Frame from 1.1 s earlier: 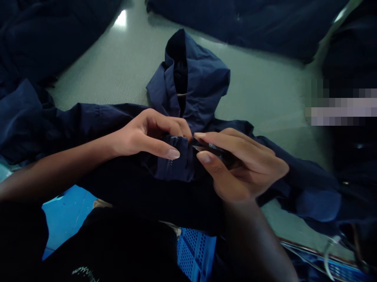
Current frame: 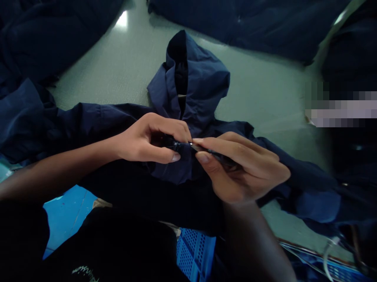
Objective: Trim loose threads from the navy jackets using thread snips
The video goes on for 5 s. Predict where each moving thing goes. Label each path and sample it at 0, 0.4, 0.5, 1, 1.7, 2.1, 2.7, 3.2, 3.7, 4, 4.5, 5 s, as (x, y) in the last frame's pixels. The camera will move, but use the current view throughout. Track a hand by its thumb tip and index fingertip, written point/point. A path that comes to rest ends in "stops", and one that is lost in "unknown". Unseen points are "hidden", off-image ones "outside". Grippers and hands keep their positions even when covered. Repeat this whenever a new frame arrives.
navy hooded jacket: (178, 172) (177, 171) (178, 171) (177, 172) (177, 173) (178, 169) (177, 170) (177, 172) (176, 172) (175, 169) (171, 166) (181, 170)
black thread snips: (213, 156) (212, 156) (212, 156) (219, 152) (213, 161) (218, 152) (238, 156) (254, 153) (238, 147) (239, 141) (230, 152) (104, 239)
left hand: (186, 164)/(185, 161) (185, 164)/(183, 160) (185, 163)/(182, 159) (185, 163)/(182, 159) (187, 166)/(187, 158) (188, 145)/(198, 143) (188, 154)/(194, 157) (199, 164)/(208, 131) (198, 164)/(206, 139) (196, 137)/(190, 133) (196, 87)/(175, 99) (190, 117)/(182, 116)
right hand: (192, 152)/(195, 141) (192, 153)/(195, 140) (191, 152)/(195, 140) (198, 149)/(202, 137) (176, 164)/(197, 156) (186, 144)/(206, 146) (199, 140)/(214, 138) (212, 141)/(228, 138) (211, 140)/(213, 135) (213, 133)/(207, 125) (208, 134)/(192, 142) (91, 245)/(92, 252)

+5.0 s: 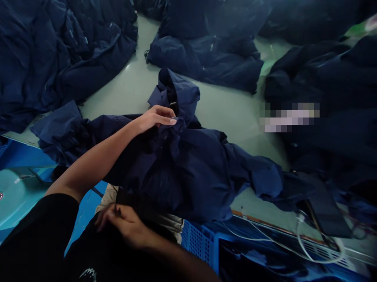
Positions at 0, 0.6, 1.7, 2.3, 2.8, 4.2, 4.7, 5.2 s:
black thread snips: (117, 211) (90, 224) (88, 220) (90, 218) (92, 214) (96, 216) (88, 217) (87, 215)
right hand: (109, 210)/(106, 225) (89, 207)/(85, 222) (83, 225)/(77, 243) (85, 218)/(80, 233) (86, 212)/(82, 226) (92, 203)/(81, 214) (76, 217)/(77, 229) (76, 210)/(76, 221)

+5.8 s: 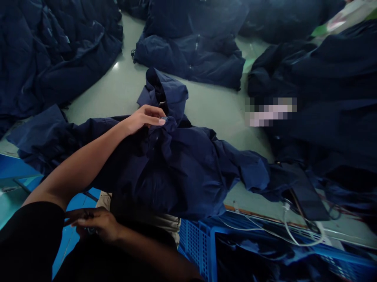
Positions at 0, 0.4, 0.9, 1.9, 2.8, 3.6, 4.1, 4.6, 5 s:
navy hooded jacket: (166, 161) (166, 159) (164, 157) (163, 152) (162, 152) (161, 157) stops
black thread snips: (89, 222) (114, 205) (194, 135) (196, 142) (190, 140) (185, 151) (177, 163) (184, 150) (184, 146)
left hand: (165, 123)/(164, 123) (169, 127)/(166, 125) (171, 142)/(168, 129) (168, 143)/(169, 130) (168, 144)/(163, 141) (163, 148)/(158, 145) (160, 149)/(159, 147) (164, 150)/(161, 147) (166, 150)/(162, 148)
right hand: (75, 226)/(78, 235) (102, 208)/(104, 224) (174, 138)/(173, 126) (178, 138)/(176, 130) (175, 141)/(170, 137) (168, 145)/(164, 141) (167, 149)/(165, 148) (169, 147)/(168, 145) (169, 148)/(169, 150)

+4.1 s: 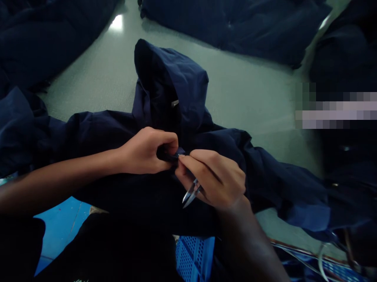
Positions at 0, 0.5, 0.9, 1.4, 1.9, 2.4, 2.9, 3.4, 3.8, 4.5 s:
black thread snips: (194, 189) (210, 174) (209, 163) (204, 159) (203, 164) (218, 167) (231, 167) (221, 164) (216, 160) (213, 166)
left hand: (171, 160)/(169, 157) (176, 162)/(172, 158) (178, 161)/(173, 159) (178, 163)/(173, 161) (176, 165)/(176, 165) (184, 165)/(178, 160) (181, 164)/(177, 160) (182, 162)/(176, 157) (181, 164)/(176, 159) (184, 167)/(179, 164)
right hand: (181, 161)/(178, 162) (185, 160)/(185, 163) (185, 161)/(184, 165) (187, 163)/(190, 173) (173, 173)/(193, 176) (184, 161)/(197, 167) (200, 147)/(209, 152) (187, 155)/(186, 150) (187, 159)/(189, 169) (177, 174)/(201, 178)

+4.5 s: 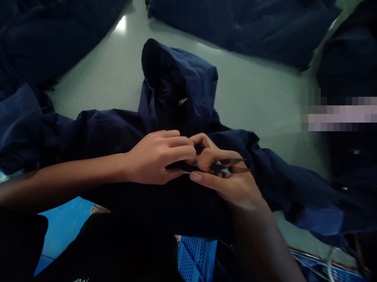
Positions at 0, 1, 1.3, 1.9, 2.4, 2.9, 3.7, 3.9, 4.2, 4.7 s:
black thread snips: (224, 167) (206, 176) (215, 172) (227, 171) (230, 171) (228, 170) (228, 171) (227, 171) (226, 170) (229, 168)
left hand: (192, 167)/(187, 164) (185, 161)/(184, 162) (187, 164)/(183, 165) (190, 166)/(184, 165) (195, 177)/(188, 166) (195, 172)/(189, 165) (189, 170)/(188, 162) (188, 170)/(185, 163) (185, 169)/(181, 162) (187, 162)/(181, 158)
right hand: (186, 174)/(210, 178) (181, 171)/(195, 178) (185, 170)/(199, 180) (191, 167)/(201, 180) (195, 165)/(204, 177) (199, 165)/(208, 178) (198, 169)/(204, 175) (197, 168)/(206, 176) (197, 167)/(204, 174) (201, 160)/(202, 167)

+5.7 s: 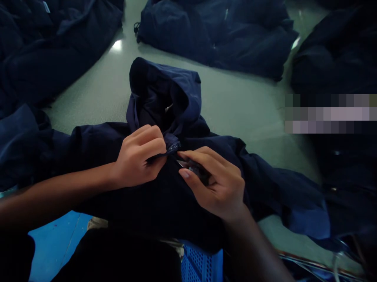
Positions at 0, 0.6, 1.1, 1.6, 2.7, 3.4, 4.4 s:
black thread snips: (194, 168) (197, 167) (194, 166) (193, 167) (192, 168) (206, 164) (200, 164)
left hand: (165, 149)/(161, 159) (166, 150)/(162, 159) (167, 151)/(161, 161) (166, 150)/(162, 161) (167, 153)/(163, 160) (173, 152)/(161, 155) (183, 160)/(162, 156)
right hand: (179, 168)/(177, 155) (183, 166)/(180, 156) (183, 164)/(179, 156) (182, 164)/(178, 157) (182, 164)/(177, 158) (191, 159)/(190, 154) (188, 159)/(185, 157)

